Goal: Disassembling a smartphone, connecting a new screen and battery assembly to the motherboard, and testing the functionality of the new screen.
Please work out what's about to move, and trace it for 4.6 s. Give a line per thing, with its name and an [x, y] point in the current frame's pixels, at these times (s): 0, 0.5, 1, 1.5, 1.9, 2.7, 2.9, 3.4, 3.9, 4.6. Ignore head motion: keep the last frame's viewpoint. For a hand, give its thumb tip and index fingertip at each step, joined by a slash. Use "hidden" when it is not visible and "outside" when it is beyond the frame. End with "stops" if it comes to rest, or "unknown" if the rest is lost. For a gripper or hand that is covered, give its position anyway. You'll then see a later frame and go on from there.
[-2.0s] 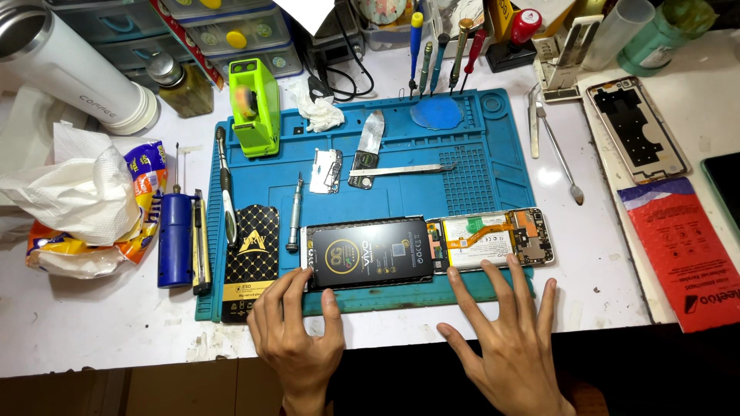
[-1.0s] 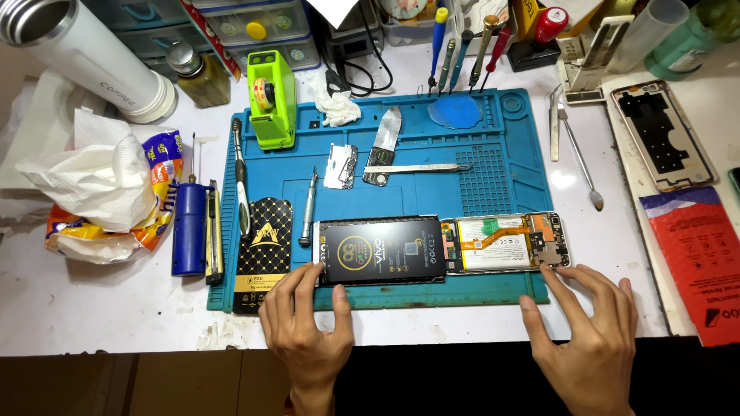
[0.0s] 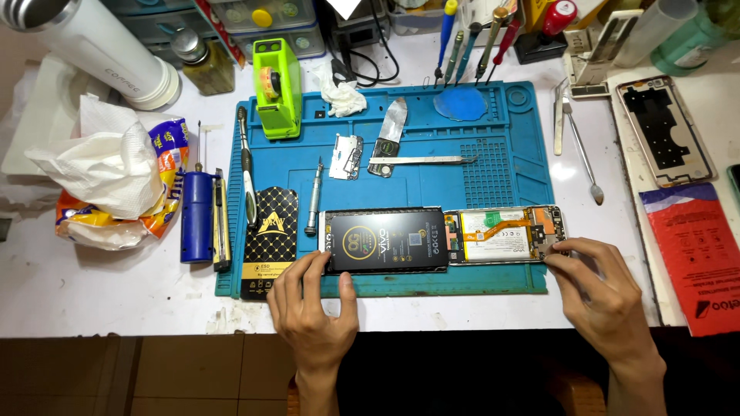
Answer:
left hand: [341, 272]/[327, 255] [364, 280]/[343, 242] [411, 285]/[391, 236] [453, 280]/[439, 229] [452, 272]/[437, 224] [450, 259]/[424, 209] [398, 261]/[362, 215] [404, 291]/[373, 244] [362, 285]/[338, 249] [426, 294]/[413, 271]
right hand: [555, 268]/[547, 255] [554, 266]/[555, 252] [550, 265]/[555, 248] [544, 268]/[551, 242] [541, 269]/[549, 243] [541, 268]/[548, 243] [542, 268]/[549, 243] [543, 270]/[549, 243] [543, 268]/[554, 236] [542, 265]/[553, 236]

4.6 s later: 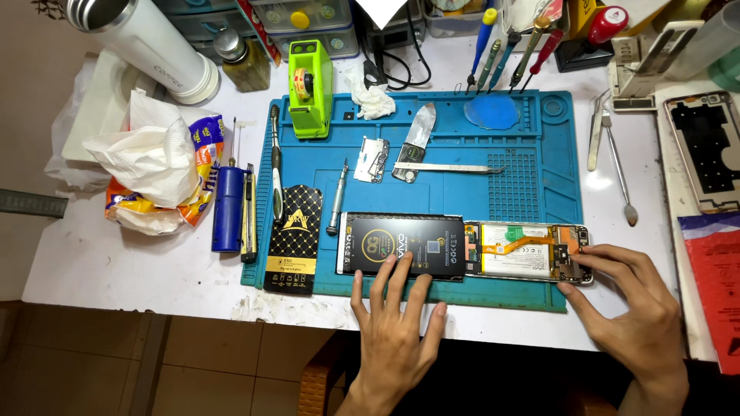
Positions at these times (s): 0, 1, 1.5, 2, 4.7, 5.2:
left hand: [443, 304]/[431, 279] [368, 279]/[357, 246] [360, 276]/[352, 249] [370, 281]/[375, 210] unknown
right hand: [565, 283]/[579, 255] [577, 294]/[592, 222] [575, 296]/[590, 222] [575, 292]/[585, 215] stops

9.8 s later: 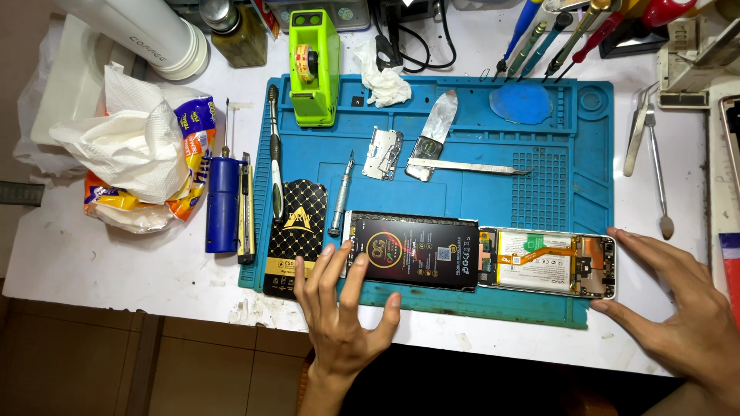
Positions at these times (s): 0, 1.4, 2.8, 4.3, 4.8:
left hand: [393, 290]/[361, 266] [395, 283]/[357, 233] [384, 282]/[373, 266] [402, 291]/[366, 242] [393, 280]/[352, 238]

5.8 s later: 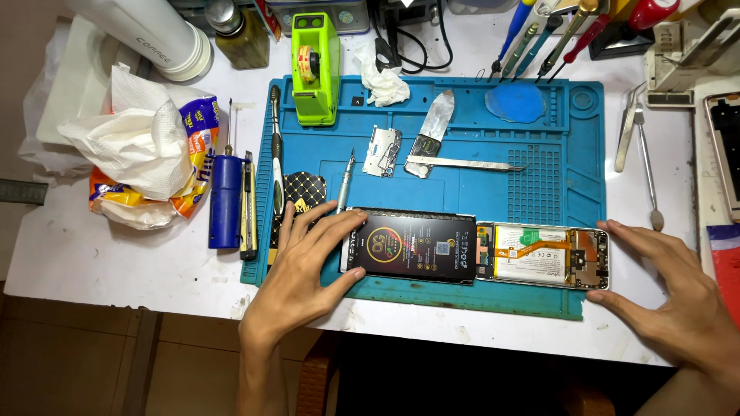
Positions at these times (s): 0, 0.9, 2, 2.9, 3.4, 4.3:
left hand: [365, 271]/[364, 215] [363, 269]/[373, 213] [429, 292]/[408, 230] [421, 290]/[394, 264] [434, 304]/[423, 255] [449, 316]/[439, 254]

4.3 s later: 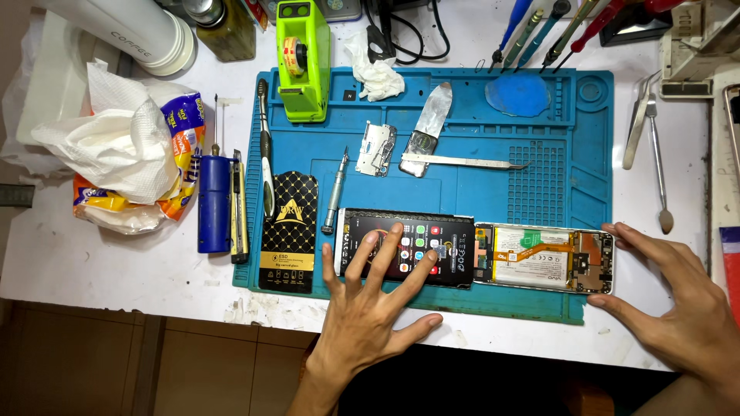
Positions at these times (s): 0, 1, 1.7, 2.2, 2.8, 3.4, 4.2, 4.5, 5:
left hand: [444, 319]/[434, 255] [410, 300]/[374, 265] [360, 284]/[354, 311] [358, 282]/[353, 307] [403, 295]/[389, 275] [429, 311]/[417, 275] [429, 311]/[415, 266] [435, 313]/[419, 251] [429, 309]/[401, 240]
right hand: [595, 304]/[622, 225] [595, 303]/[622, 222] [595, 302]/[622, 219] [594, 301]/[621, 221] [592, 299]/[607, 231] stops

